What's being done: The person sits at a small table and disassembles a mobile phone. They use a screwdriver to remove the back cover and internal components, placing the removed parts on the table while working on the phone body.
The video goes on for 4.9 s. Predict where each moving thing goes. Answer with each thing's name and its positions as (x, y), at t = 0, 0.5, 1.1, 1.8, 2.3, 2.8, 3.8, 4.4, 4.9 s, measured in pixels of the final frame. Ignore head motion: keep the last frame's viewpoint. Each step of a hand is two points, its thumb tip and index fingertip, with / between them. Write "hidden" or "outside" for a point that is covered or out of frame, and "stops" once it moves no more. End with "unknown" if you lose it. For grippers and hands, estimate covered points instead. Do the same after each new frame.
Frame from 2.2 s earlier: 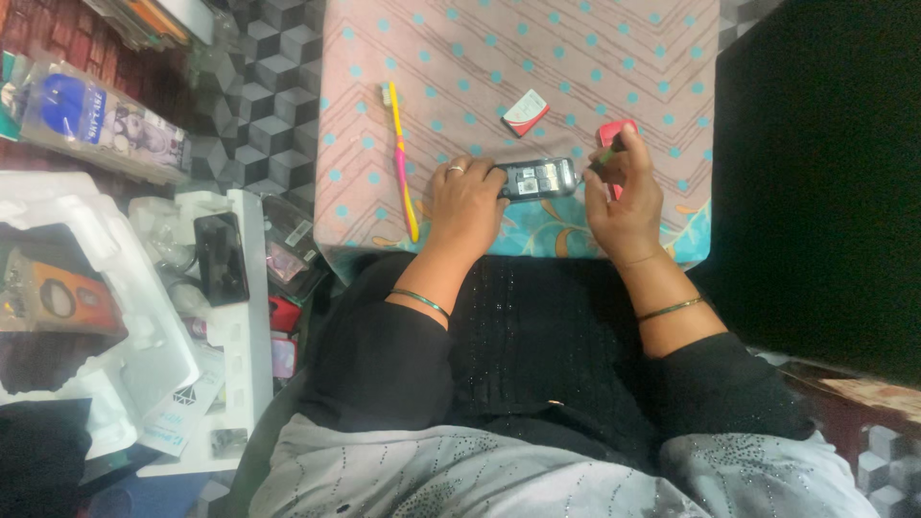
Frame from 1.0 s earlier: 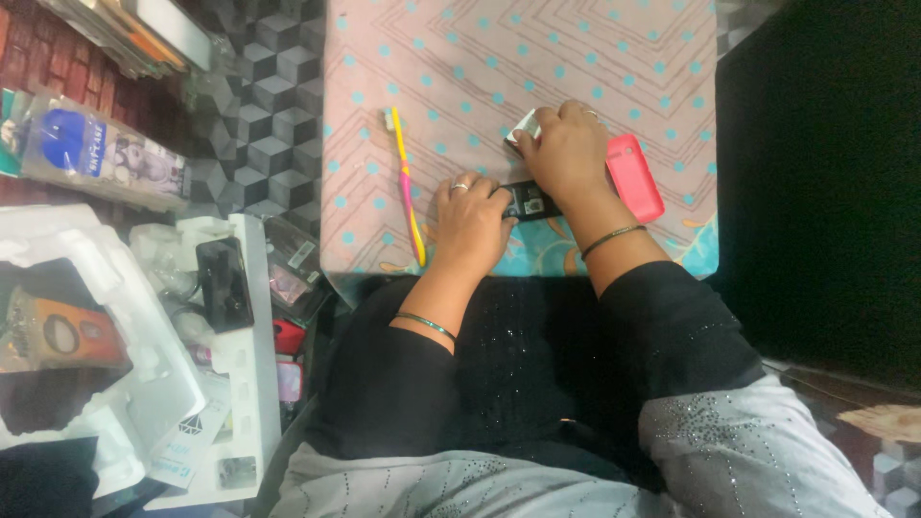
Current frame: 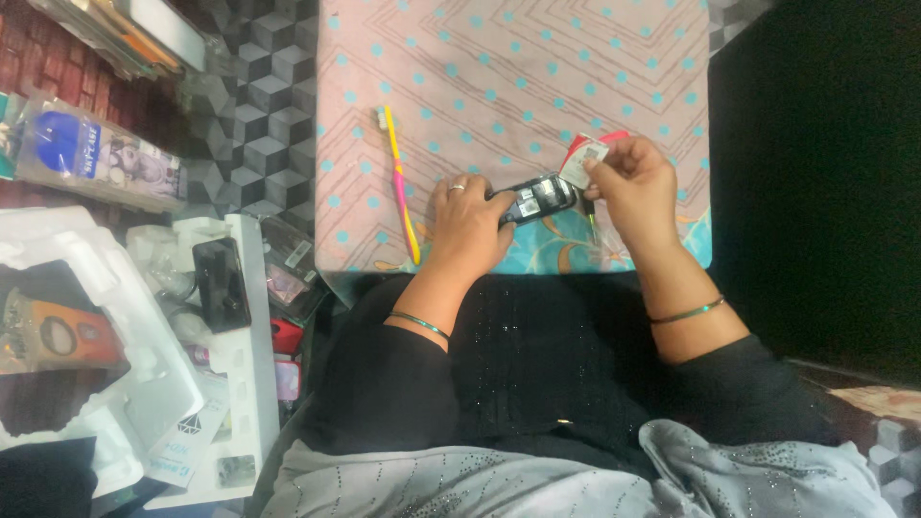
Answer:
red keypad phone: (534, 199) (523, 202) (535, 196) (526, 200) (521, 202) (519, 201) (513, 198) (501, 219) (513, 187)
red and white phone battery: (583, 161) (535, 185) (531, 189) (518, 195) (518, 200) (520, 199) (517, 196) hidden hidden
red phone back cover: (612, 147) (612, 147) (612, 147) (612, 147) (612, 147) (612, 147) (624, 169) (535, 201) (526, 210)
left hand: (510, 227)/(514, 198) (530, 219)/(518, 171) (517, 202)/(514, 178) (510, 216)/(506, 178) (504, 222)/(506, 188) (505, 224)/(499, 188) (483, 221)/(500, 201) (488, 187)/(489, 168) (485, 206)/(465, 200)
right hand: (590, 160)/(600, 153) (541, 205)/(552, 198) (549, 200)/(554, 181) (539, 223)/(548, 180) (545, 222)/(546, 181) (543, 215)/(545, 183) (605, 200)/(625, 180) (547, 202)/(538, 177) (539, 217)/(540, 187)

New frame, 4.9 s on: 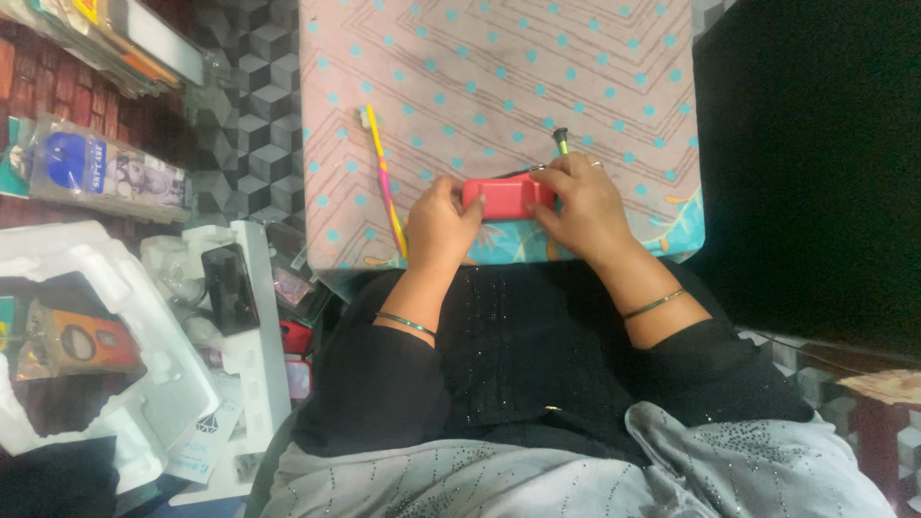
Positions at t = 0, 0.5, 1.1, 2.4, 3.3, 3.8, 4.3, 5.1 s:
left hand: (483, 199)/(463, 194) (494, 228)/(486, 182) (479, 226)/(485, 193) (482, 193)/(477, 175) (482, 189)/(478, 163) (488, 193)/(488, 173) (489, 194)/(486, 174) (505, 200)/(501, 185)
right hand: (536, 208)/(535, 177) (551, 197)/(545, 179) (540, 213)/(542, 190) (540, 189)/(542, 175) (547, 192)/(541, 174) (538, 197)/(540, 170) (532, 201)/(536, 178) (528, 207)/(526, 186)

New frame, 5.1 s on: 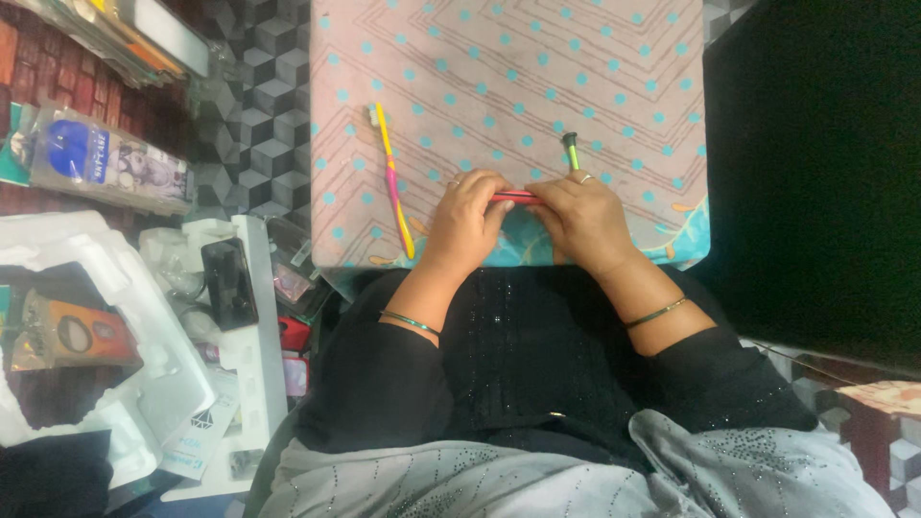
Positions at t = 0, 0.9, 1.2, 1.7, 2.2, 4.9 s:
red keypad phone: (514, 197) (514, 175) (527, 166) (348, 136) (365, 138) (364, 144)
red phone back cover: (514, 199) (515, 176) (539, 167) hidden hidden hidden
left hand: (510, 203)/(506, 187) (517, 204)/(508, 177) (531, 217)/(515, 168) (375, 160)/(332, 135) (386, 169)/(354, 145) (508, 151)/(505, 139)
right hand: (532, 210)/(531, 189) (514, 232)/(523, 168) (523, 229)/(512, 182) (536, 207)/(534, 177) (562, 184)/(558, 158) (903, 237)/outside

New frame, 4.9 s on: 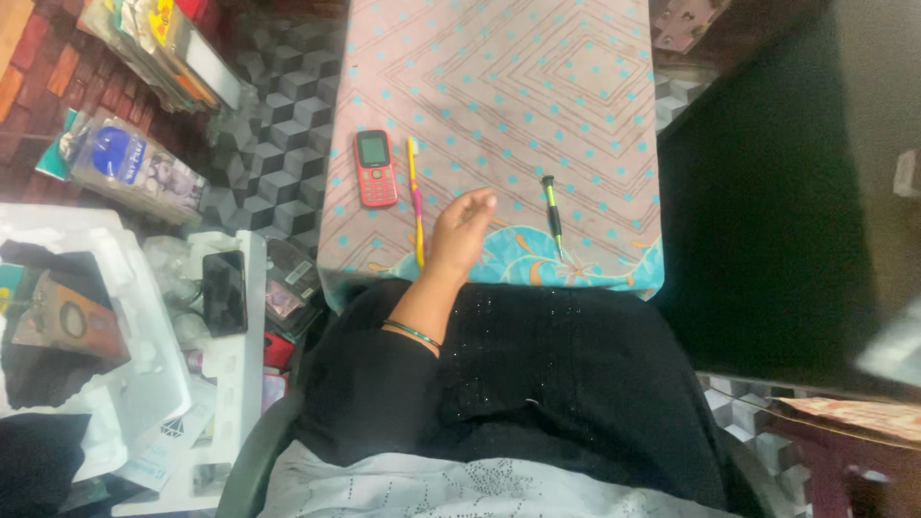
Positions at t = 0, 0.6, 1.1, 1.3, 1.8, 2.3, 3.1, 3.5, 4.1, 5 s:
green and black screwdriver: (553, 214) (553, 214) (554, 211) (572, 210) (591, 200) (584, 206) (605, 197) (593, 212) (574, 210) (548, 212)
black smartphone body: hidden (504, 219) (503, 229) (510, 210) (492, 232) (502, 244) (511, 242) (516, 240) (508, 226) (499, 222)
black smartphone back cover: hidden (505, 211) (509, 216) (530, 225) (531, 224) (531, 239) (588, 195) (586, 202) stops
left hand: (497, 195)/(494, 186) (504, 265)/(486, 216) (490, 277)/(485, 226) (490, 278)/(502, 230) (479, 276)/(475, 218) (472, 269)/(480, 219) (479, 269)/(479, 212) (485, 271)/(484, 215) (486, 266)/(468, 217) (515, 275)/(495, 233)
right hand: (817, 280)/(829, 235) (511, 239)/(509, 221) (551, 246)/(563, 216) (567, 245)/(574, 215) (568, 228)/(583, 210) (557, 241)/(572, 222) (595, 225)/(600, 214) (590, 232)/(600, 232) (562, 238)/(555, 226) (536, 236)/(531, 218)

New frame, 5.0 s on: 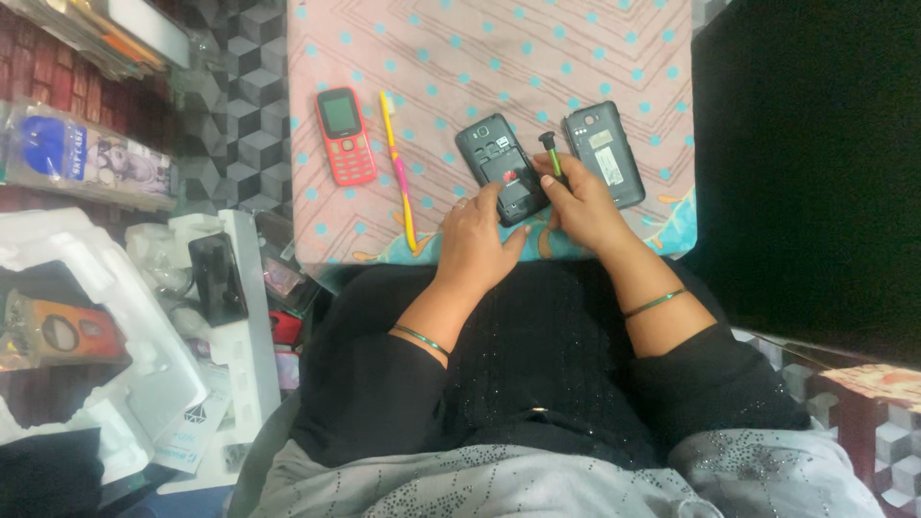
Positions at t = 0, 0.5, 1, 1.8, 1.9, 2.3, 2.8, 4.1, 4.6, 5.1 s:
green and black screwdriver: (557, 168) (564, 168) (557, 174) (604, 144) (570, 160) (535, 181) (495, 243) (485, 243) (625, 148) (595, 155)
black smartphone body: (502, 170) (506, 177) (504, 178) (520, 180) (522, 179) (524, 177) (529, 176) (530, 174) stops
left hand: (525, 229)/(499, 185) (521, 230)/(489, 174) (530, 236)/(491, 166) (489, 225)/(477, 158) (493, 225)/(482, 161) (497, 225)/(487, 166) (487, 215)/(486, 162) (482, 210)/(485, 160) (500, 222)/(490, 162) (493, 199)/(488, 171)
right hand: (545, 182)/(539, 161) (553, 183)/(548, 164) (549, 186)/(543, 174) (589, 154)/(604, 132) (564, 167)/(578, 143) (525, 191)/(535, 176) (508, 234)/(493, 214) (496, 241)/(484, 220) (600, 146)/(597, 149) (572, 169)/(586, 156)

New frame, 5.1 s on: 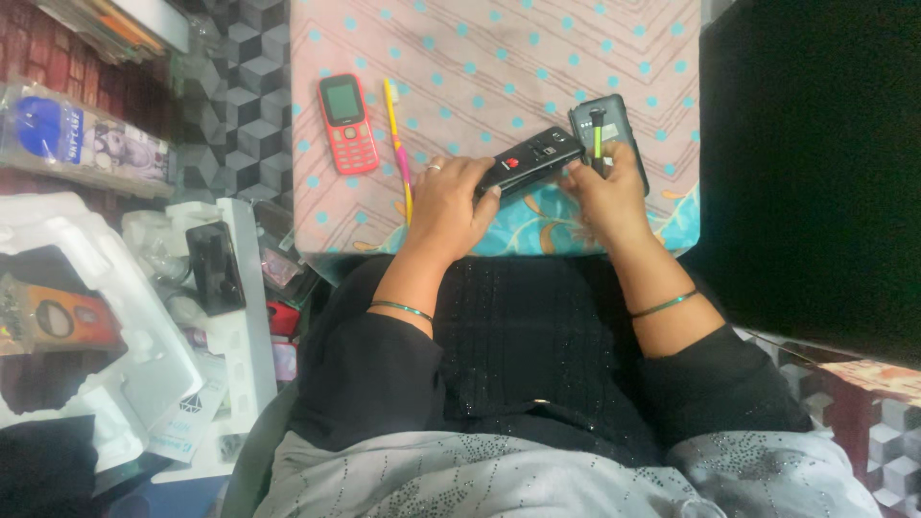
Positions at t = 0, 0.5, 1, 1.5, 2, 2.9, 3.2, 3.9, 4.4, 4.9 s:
green and black screwdriver: (597, 151) (572, 156) (578, 154) (544, 168) (535, 177) (593, 146) (594, 147) (601, 147) (581, 152) (565, 164)
black smartphone body: (530, 163) (529, 173) (542, 183) (512, 204) (521, 221) (549, 179) (550, 175) (553, 169) (530, 155) (539, 157)
left hand: (494, 193)/(490, 165) (510, 204)/(510, 189) (533, 223)/(522, 211) (527, 176)/(508, 139) (524, 171)/(521, 161) (519, 229)/(527, 202) (519, 217)/(520, 191) (523, 200)/(517, 170) (520, 201)/(516, 142) (536, 221)/(530, 168)
right hand: (574, 164)/(589, 152) (548, 173)/(569, 130) (564, 170)/(576, 133) (526, 198)/(534, 147) (532, 200)/(528, 154) (577, 163)/(569, 146) (577, 161)/(573, 145) (584, 156)/(576, 143) (559, 167)/(559, 138) (540, 186)/(541, 156)

